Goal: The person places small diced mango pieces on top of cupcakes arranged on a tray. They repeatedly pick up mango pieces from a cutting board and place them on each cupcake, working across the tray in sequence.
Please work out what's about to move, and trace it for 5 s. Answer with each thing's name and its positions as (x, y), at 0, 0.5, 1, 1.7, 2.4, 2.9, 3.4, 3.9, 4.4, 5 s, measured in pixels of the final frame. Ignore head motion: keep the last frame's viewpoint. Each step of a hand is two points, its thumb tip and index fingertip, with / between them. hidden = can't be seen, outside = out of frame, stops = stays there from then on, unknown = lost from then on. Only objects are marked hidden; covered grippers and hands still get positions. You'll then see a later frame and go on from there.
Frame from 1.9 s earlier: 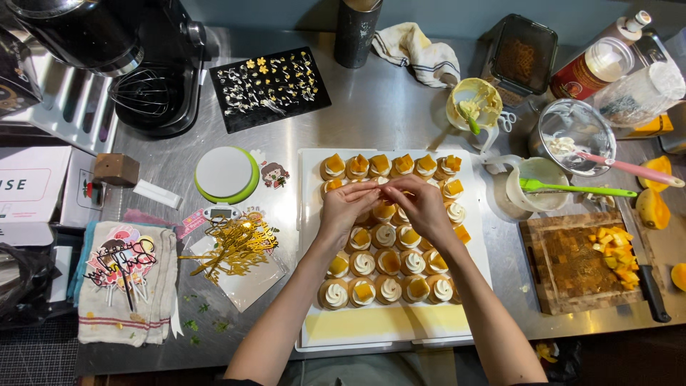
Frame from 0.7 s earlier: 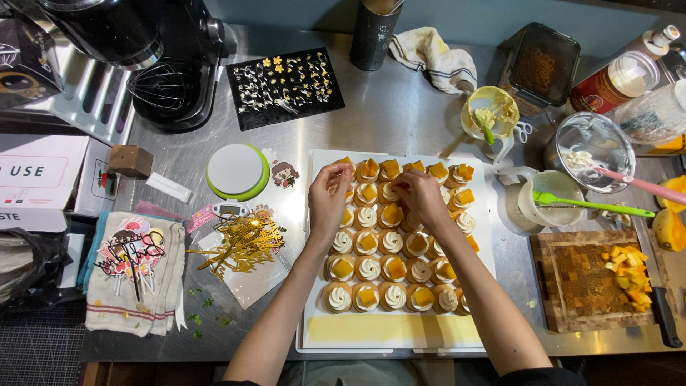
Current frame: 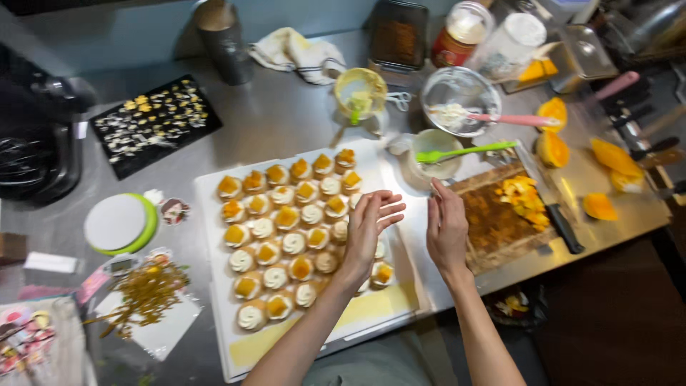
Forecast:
handful of diced mango: hidden hidden (504, 222) (469, 231) (441, 242) (467, 218) (398, 233) (275, 241) (241, 250) (241, 244)
left hand: (375, 195)/(391, 194) (504, 218)/(501, 181) (492, 224)/(495, 210) (456, 239)/(441, 221) (434, 233)/(439, 223) (455, 206)/(469, 196) (390, 215)/(395, 200) (262, 225)/(269, 210) (226, 237)/(235, 221) (225, 230)/(235, 214)
right hand: (432, 199)/(434, 180) (545, 227)/(550, 215) (510, 236)/(516, 225) (473, 243)/(470, 217) (457, 252)/(456, 240) (488, 232)/(492, 212) (414, 226)/(413, 218) (291, 203)/(297, 193) (296, 190)/(290, 181) (278, 194)/(275, 189)

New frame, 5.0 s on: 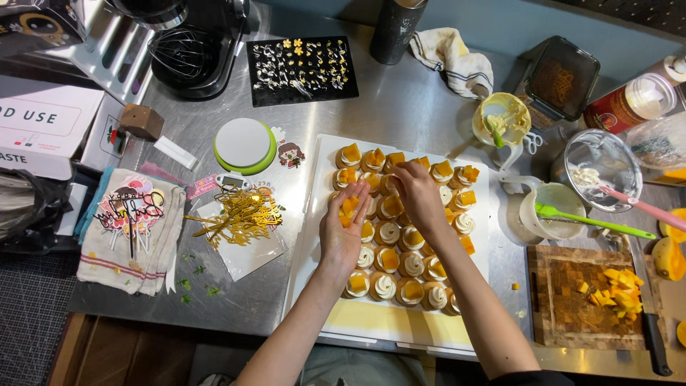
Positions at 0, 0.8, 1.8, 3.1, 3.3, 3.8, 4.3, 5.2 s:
black-handled kitchen knife: (647, 305) (647, 305) (647, 305) (575, 331) (572, 331) (632, 347) (657, 310) (657, 310)
handful of diced mango: (348, 210) (397, 220) (463, 242) (546, 280) (545, 279) (553, 284) (506, 277) hidden
left hand: (343, 191)/(354, 180) (407, 202)/(409, 192) (497, 245)/(492, 237) (553, 288)/(553, 277) (552, 288)/(553, 277) (563, 289)/(559, 278) (502, 265)/(508, 258) (511, 260)/(508, 248)
right hand: (391, 179)/(390, 174) (415, 222)/(416, 210) (525, 247)/(530, 229) (584, 362)/(581, 370) (578, 362)/(577, 371) (638, 354)/(625, 349) (570, 294)/(563, 277) (542, 284)/(548, 274)

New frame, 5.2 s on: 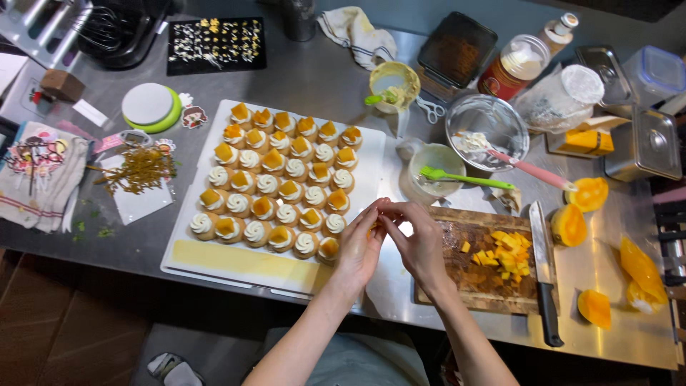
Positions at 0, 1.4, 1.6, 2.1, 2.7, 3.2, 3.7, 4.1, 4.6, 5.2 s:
handful of diced mango: hidden (258, 155) (261, 150) (264, 155) (264, 161) (231, 147) (221, 143) (250, 154) (239, 155) (221, 148)
left hand: (375, 207)/(380, 199) (248, 140)/(265, 141) (259, 135)/(273, 137) (280, 144)/(285, 140) (270, 138)/(282, 146) (228, 126)/(244, 128) (217, 123)/(234, 123) (238, 132)/(260, 135) (226, 134)/(253, 133) (204, 127)/(232, 122)
right hand: (378, 218)/(378, 206) (248, 153)/(247, 132) (262, 148)/(259, 138) (276, 137)/(274, 126) (274, 151)/(272, 143) (281, 135)/(284, 125) (289, 149)/(290, 144) (247, 138)/(244, 125) (294, 141)/(294, 132) (296, 152)/(298, 148)

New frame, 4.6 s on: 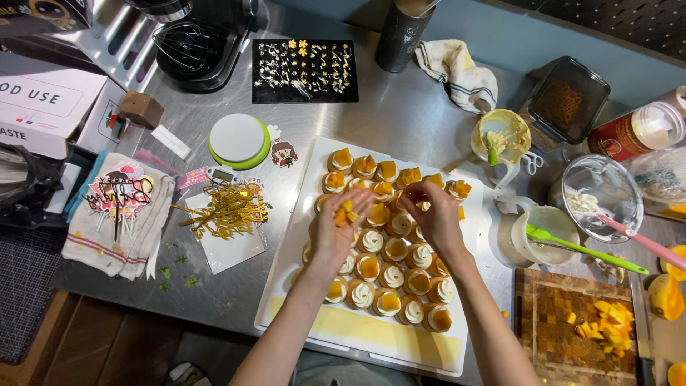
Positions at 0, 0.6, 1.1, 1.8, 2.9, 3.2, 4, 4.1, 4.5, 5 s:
handful of diced mango: (345, 213) (329, 207) (354, 210) (416, 238) (394, 217) (388, 212) (417, 238) (418, 237) (417, 227) hidden
left hand: (336, 193)/(357, 188) (316, 186)/(339, 176) (342, 189)/(367, 183) (442, 234)/(438, 226) (390, 190)/(397, 191) (387, 189)/(403, 193) (421, 204)/(428, 224) (423, 202)/(431, 222) (419, 199)/(428, 205) (424, 202)/(427, 200)
right hand: (401, 200)/(404, 192) (387, 201)/(391, 198) (392, 209)/(391, 200) (442, 235)/(445, 229) (429, 210)/(430, 199) (435, 211)/(434, 197) (439, 232)/(440, 219) (441, 230)/(438, 219) (435, 215)/(433, 202) (442, 212)/(434, 201)

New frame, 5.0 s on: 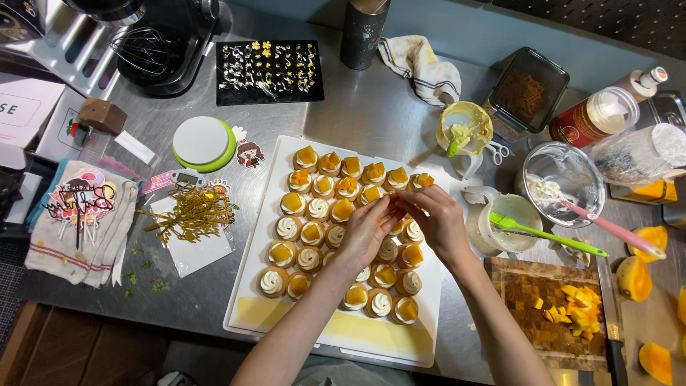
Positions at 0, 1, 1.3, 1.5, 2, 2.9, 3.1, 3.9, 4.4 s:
handful of diced mango: hidden hidden hidden hidden (349, 207) (373, 231) (370, 222) (358, 219) (359, 216)
left hand: (388, 195)/(393, 194) (381, 183)/(389, 182) (344, 177)/(354, 172) (345, 177)/(354, 171) (334, 173)/(371, 177) (379, 207)/(394, 209) (371, 201)/(385, 199) (356, 193)/(373, 190) (352, 193)/(375, 189)
right hand: (403, 204)/(394, 193) (401, 191)/(400, 182) (397, 198)/(396, 191) (396, 198)/(396, 192) (399, 190)/(398, 176) (406, 212)/(405, 201) (401, 205)/(403, 195) (403, 205)/(403, 202) (414, 200)/(404, 193)

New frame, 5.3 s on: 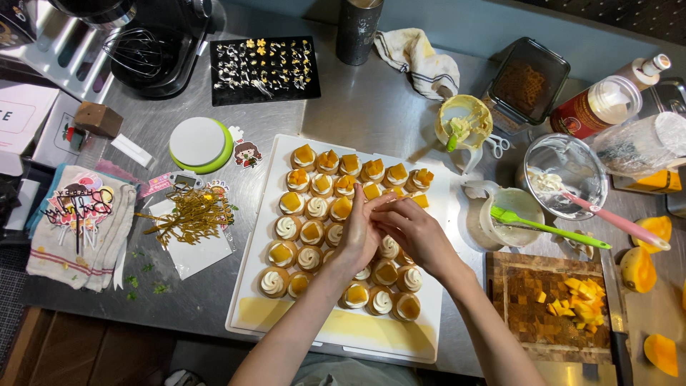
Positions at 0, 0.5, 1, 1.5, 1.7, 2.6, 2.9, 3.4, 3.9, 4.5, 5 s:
handful of diced mango: hidden hidden hidden hidden hidden hidden hidden (548, 306) (521, 312) (488, 302) (469, 312)
left hand: (357, 184)/(395, 193) (316, 170)/(338, 164) (327, 175)/(348, 169) (384, 203)/(388, 189) (377, 199)/(387, 187) (393, 198)/(394, 178) (476, 283)/(487, 285) (507, 303)/(503, 287) (502, 324)/(488, 300) (487, 297)/(485, 277) (464, 303)/(470, 293)
right hand: (383, 227)/(373, 220) (402, 206)/(402, 200) (398, 205)/(398, 206) (409, 206)/(406, 193) (408, 206)/(404, 196) (464, 214)/(458, 203) (543, 309)/(544, 299) (546, 316)/(561, 302) (519, 326)/(524, 306) (487, 311)/(485, 290) (479, 332)/(482, 317)

